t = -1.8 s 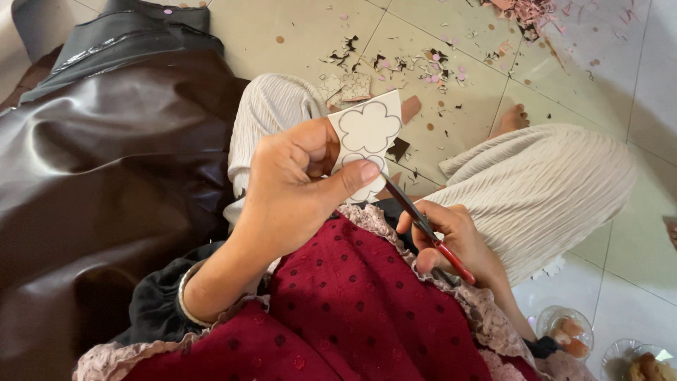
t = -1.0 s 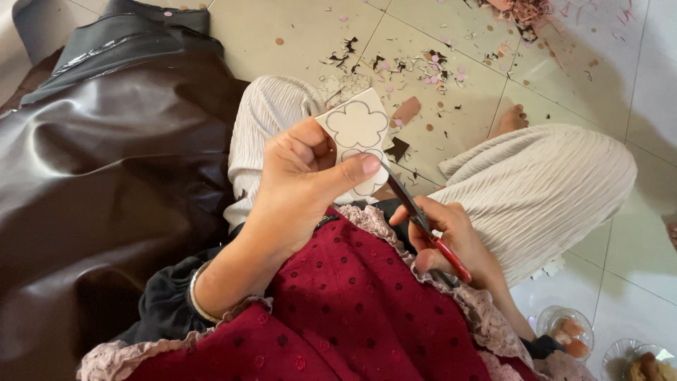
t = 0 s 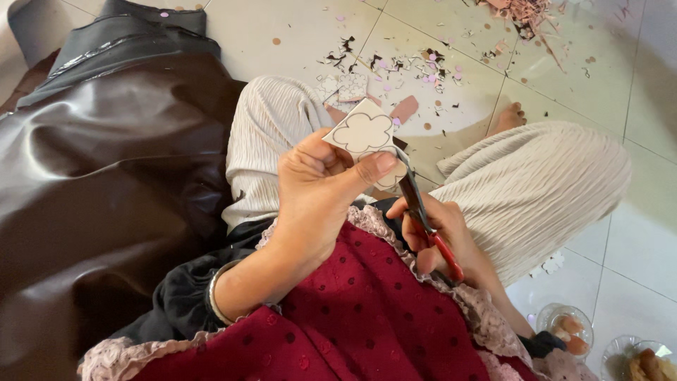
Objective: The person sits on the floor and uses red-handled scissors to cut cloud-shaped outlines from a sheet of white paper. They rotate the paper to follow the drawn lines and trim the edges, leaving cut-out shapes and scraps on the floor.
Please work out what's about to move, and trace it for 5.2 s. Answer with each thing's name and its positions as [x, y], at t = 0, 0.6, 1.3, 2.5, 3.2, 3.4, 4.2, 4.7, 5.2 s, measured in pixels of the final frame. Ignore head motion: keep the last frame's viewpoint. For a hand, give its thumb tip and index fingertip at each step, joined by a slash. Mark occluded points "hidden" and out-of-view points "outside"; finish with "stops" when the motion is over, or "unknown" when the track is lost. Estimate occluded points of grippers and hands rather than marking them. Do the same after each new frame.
white paper with cloud outlines: [367, 143] [381, 149] [388, 158] [398, 171] [401, 177] [402, 175] [379, 136] [390, 147] [397, 151]
left hand: [384, 161]/[375, 142] [405, 167]/[392, 139] [409, 170]/[397, 149] [418, 180]/[411, 168] [422, 188]/[415, 173] [421, 189]/[412, 170] [374, 160]/[373, 125] [382, 172]/[371, 128] [384, 173]/[381, 141]
right hand: [430, 269]/[396, 214] [428, 253]/[388, 206] [420, 248]/[397, 216] [418, 239]/[398, 220] [467, 265]/[391, 205] [468, 264]/[397, 211] [425, 251]/[395, 195] [415, 272]/[392, 206] [429, 271]/[390, 207]

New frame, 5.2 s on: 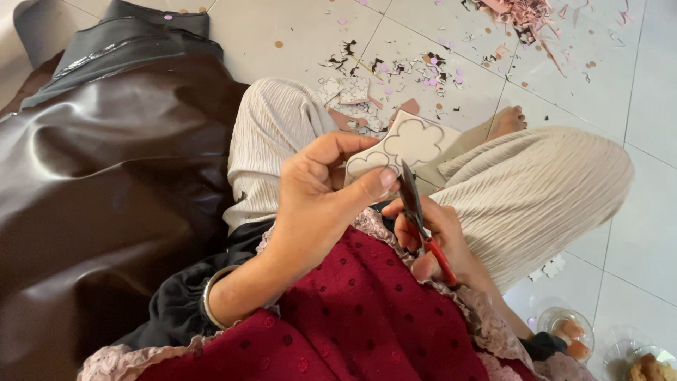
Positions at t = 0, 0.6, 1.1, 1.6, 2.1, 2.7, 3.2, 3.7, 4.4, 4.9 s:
red-handled scissors: [421, 224] [427, 228] [429, 229] [429, 231] [433, 232] [444, 237] [442, 226] [439, 231] stops
white paper with cloud outlines: [398, 153] [413, 160] [411, 166] [415, 172] [418, 179] [413, 194] [418, 173] [409, 184] stops
left hand: [386, 175]/[382, 143] [405, 183]/[397, 146] [404, 188]/[397, 154] [407, 194]/[399, 156] [410, 200]/[403, 159] [406, 213]/[405, 151] [408, 189]/[401, 179] [397, 196]/[390, 204] [396, 188]/[392, 194] [398, 189]/[388, 201]
right hand: [429, 273]/[391, 209] [442, 263]/[393, 212] [446, 263]/[399, 217] [428, 243]/[401, 222] [432, 254]/[405, 222] [425, 234]/[418, 234] [420, 216]/[413, 221] [418, 232]/[405, 228] [445, 260]/[407, 233] [414, 237]/[406, 233]

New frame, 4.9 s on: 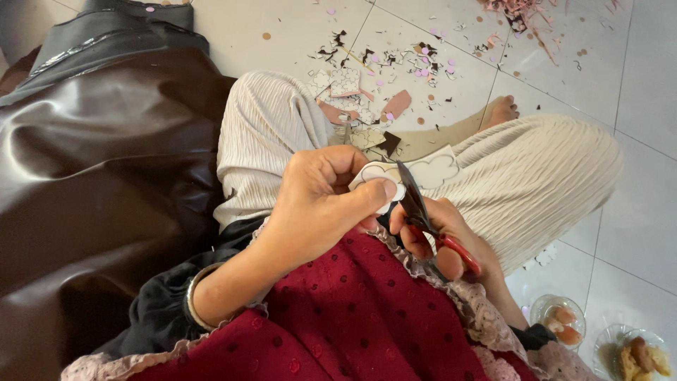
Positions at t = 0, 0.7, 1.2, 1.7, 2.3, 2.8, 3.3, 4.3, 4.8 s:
white paper with cloud outlines: [395, 178] [405, 175] [402, 180] [397, 182] [402, 191] [397, 197] [388, 192] [383, 193] [377, 185]
left hand: [387, 184]/[377, 196] [399, 187]/[392, 198] [400, 191]/[390, 203] [398, 191]/[391, 200] [402, 197]/[392, 210] [400, 202]/[388, 211] [395, 194]/[392, 199] [391, 200]/[380, 206] [389, 190]/[387, 190]
right hand: [405, 232]/[398, 228] [409, 197]/[397, 223] [407, 206]/[395, 219] [413, 209]/[392, 218] [401, 214]/[396, 224] [410, 228]/[399, 222] [410, 219]/[398, 218] [405, 227]/[399, 227] [436, 244]/[393, 224]

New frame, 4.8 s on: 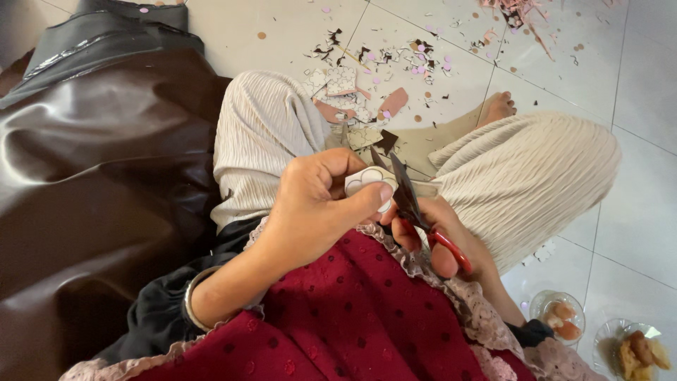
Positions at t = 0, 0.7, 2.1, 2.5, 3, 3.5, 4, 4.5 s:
left hand: [383, 190]/[381, 190] [383, 196]/[383, 191] [391, 191]/[372, 202] [398, 190]/[391, 194] [394, 196]/[386, 201] [394, 199]/[386, 204] [392, 203]/[377, 210] [383, 187]/[380, 191]
right hand: [431, 243]/[390, 223] [397, 210]/[384, 227] [401, 209]/[407, 145] [395, 193]/[408, 143] [440, 245]/[404, 148] [442, 246]/[404, 145] [476, 252]/[406, 143] [449, 252]/[407, 143]

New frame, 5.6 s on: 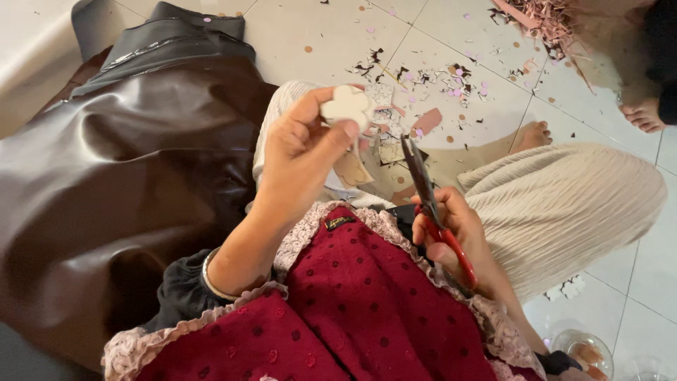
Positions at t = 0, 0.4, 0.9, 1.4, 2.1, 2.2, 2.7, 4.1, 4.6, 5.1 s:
red-handled scissors: [432, 212] [431, 221] [429, 227] [426, 228] [428, 223] [429, 219] [430, 225] [427, 222] [431, 224] [428, 228]
white paper with cloud outlines: [348, 110] [370, 121] [387, 132] [391, 136] [365, 127] [365, 130] [371, 142] [364, 135] [367, 132] [374, 149]
left hand: [351, 127]/[353, 95] [367, 140]/[343, 107] [369, 141]/[375, 117] [371, 141]/[382, 118] [361, 145]/[354, 97] [364, 147]/[355, 105] [375, 162]/[364, 119] [369, 149]/[364, 125] [361, 150]/[358, 117] [363, 156]/[365, 138]
right hand: [426, 249]/[420, 205] [414, 257]/[416, 209] [416, 260]/[416, 215] [415, 256]/[411, 217] [411, 263]/[415, 208] [407, 260]/[411, 202] [410, 262]/[410, 208] [409, 274]/[404, 213] [407, 262]/[408, 208] [408, 260]/[404, 215]

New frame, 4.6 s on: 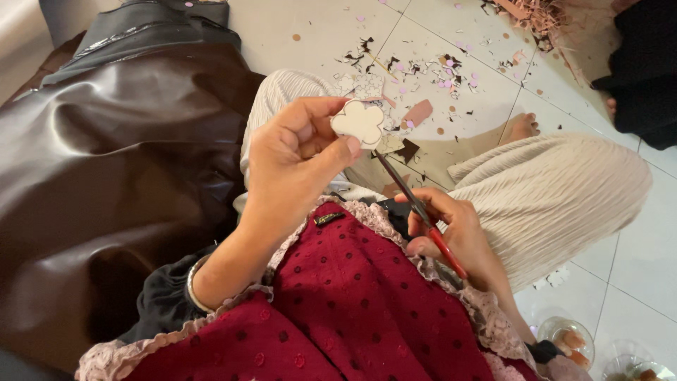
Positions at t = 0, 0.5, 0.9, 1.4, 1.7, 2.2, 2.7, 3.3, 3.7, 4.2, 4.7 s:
red-handled scissors: [423, 217] [420, 222] [420, 223] [421, 228] [423, 229] [424, 227] [425, 228] [424, 229] [425, 227] [418, 223] [472, 194]
white paper with cloud outlines: [359, 124] [366, 141] [371, 143] [374, 151] [376, 151] [380, 148] [379, 151] [379, 155] [383, 154] [373, 137] [420, 189]
left hand: [352, 143]/[350, 108] [355, 149]/[356, 130] [357, 149]/[355, 139] [362, 156]/[362, 142] [363, 156]/[363, 142] [366, 152]/[365, 137] [365, 156]/[365, 143] [366, 161]/[366, 149] [370, 160]/[368, 145] [360, 144]/[359, 129] [410, 196]/[404, 179]
right hand: [400, 256]/[400, 201] [400, 254]/[395, 208] [399, 253]/[396, 211] [406, 265]/[396, 219] [416, 267]/[396, 220] [423, 268]/[398, 219] [431, 271]/[396, 218] [422, 267]/[395, 224] [410, 261]/[400, 227] [408, 270]/[397, 221] [429, 214]/[444, 173]

